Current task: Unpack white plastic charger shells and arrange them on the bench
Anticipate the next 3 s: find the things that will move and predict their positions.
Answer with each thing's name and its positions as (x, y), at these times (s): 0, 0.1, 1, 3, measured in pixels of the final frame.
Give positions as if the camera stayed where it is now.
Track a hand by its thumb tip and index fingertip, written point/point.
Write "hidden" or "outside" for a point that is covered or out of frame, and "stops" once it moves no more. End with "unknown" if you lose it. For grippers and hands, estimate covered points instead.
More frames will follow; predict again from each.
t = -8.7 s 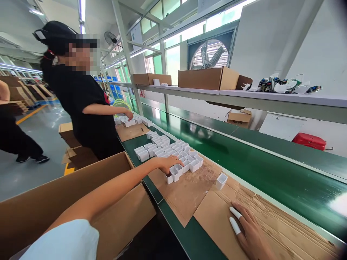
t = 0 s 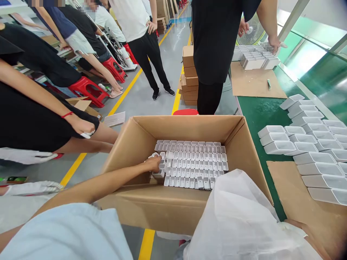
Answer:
white translucent packing sheet: hidden hidden (237, 222) (136, 172)
left hand: (154, 173)/(161, 162) (154, 172)/(161, 161) (158, 170)/(165, 160) (111, 170)/(98, 153)

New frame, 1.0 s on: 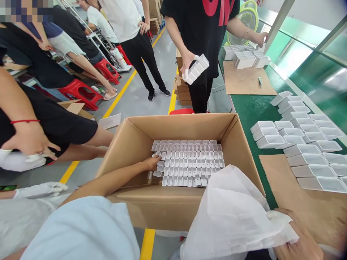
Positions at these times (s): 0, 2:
white translucent packing sheet: (233, 215) (130, 169)
left hand: (155, 170)/(162, 160) (105, 169)/(91, 152)
right hand: (270, 221)/(267, 217) (160, 259)/(175, 179)

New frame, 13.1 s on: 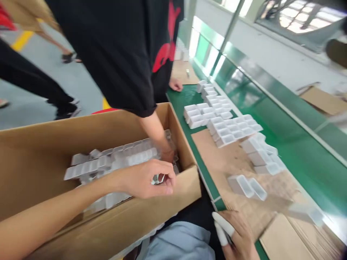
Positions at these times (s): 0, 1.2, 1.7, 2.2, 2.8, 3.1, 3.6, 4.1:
white plastic charger shell: (306, 213) (265, 179) (269, 181) (273, 183) (266, 181) (263, 178) stops
small group of white plastic charger shells: (248, 187) (242, 169) (245, 163) (244, 177) (242, 185) (244, 188) (246, 195) (255, 204)
left hand: (171, 188)/(168, 190) (233, 171)/(264, 160) (236, 172)/(261, 162) (232, 183)/(254, 181) (230, 189)/(258, 184) (235, 197)/(253, 187) (236, 202)/(257, 190) (248, 215)/(262, 197)
right hand: (223, 228)/(213, 215) (261, 187)/(271, 174) unknown

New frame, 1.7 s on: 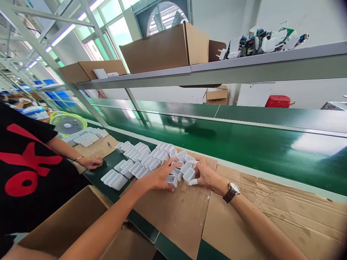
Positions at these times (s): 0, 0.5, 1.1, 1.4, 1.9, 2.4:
small group of white plastic charger shells: (174, 178) (172, 191) (177, 199) (179, 200) (184, 203) (188, 206)
left hand: (171, 191)/(181, 168) (164, 207)/(177, 188) (168, 213)/(184, 187) (172, 216)/(183, 192) (177, 220)/(187, 192) (186, 222)/(187, 196)

